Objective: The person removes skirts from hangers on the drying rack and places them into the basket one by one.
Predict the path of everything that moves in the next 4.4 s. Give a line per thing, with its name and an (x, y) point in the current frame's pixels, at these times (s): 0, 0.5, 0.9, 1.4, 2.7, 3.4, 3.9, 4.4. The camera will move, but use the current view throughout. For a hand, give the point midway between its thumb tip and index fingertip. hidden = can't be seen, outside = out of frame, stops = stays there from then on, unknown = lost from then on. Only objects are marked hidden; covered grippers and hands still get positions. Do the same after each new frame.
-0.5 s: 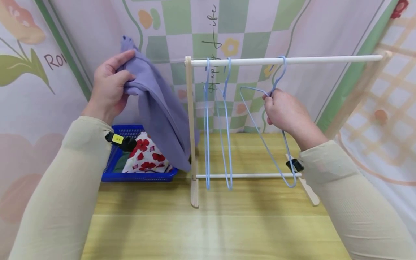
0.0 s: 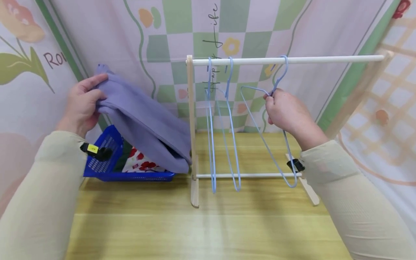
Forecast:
purple skirt: (146, 123) (137, 134) (135, 138) (135, 140) (139, 145) (151, 147) (157, 144) (157, 142)
light blue wire hanger: (274, 126) (273, 126) (273, 126) (274, 126) (268, 126) (263, 126) stops
left hand: (117, 86) (106, 102) (104, 111) (102, 117) (113, 118) (144, 121) (159, 127) (171, 135)
right hand: (275, 96) (275, 96) (275, 97) (275, 97) (270, 99) (264, 98) stops

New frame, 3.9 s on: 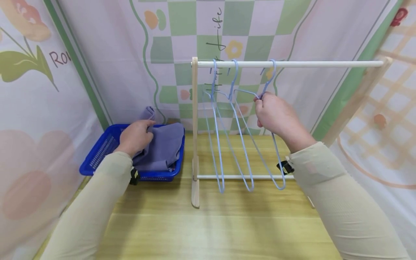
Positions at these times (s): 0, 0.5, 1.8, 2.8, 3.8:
purple skirt: (159, 144) (159, 142) (150, 142) stops
light blue wire hanger: (263, 128) (262, 129) (260, 128) (256, 129) (243, 130)
left hand: (162, 128) (173, 135) (181, 145) (181, 150) (182, 151)
right hand: (265, 101) (264, 101) (263, 102) (258, 105) (245, 106)

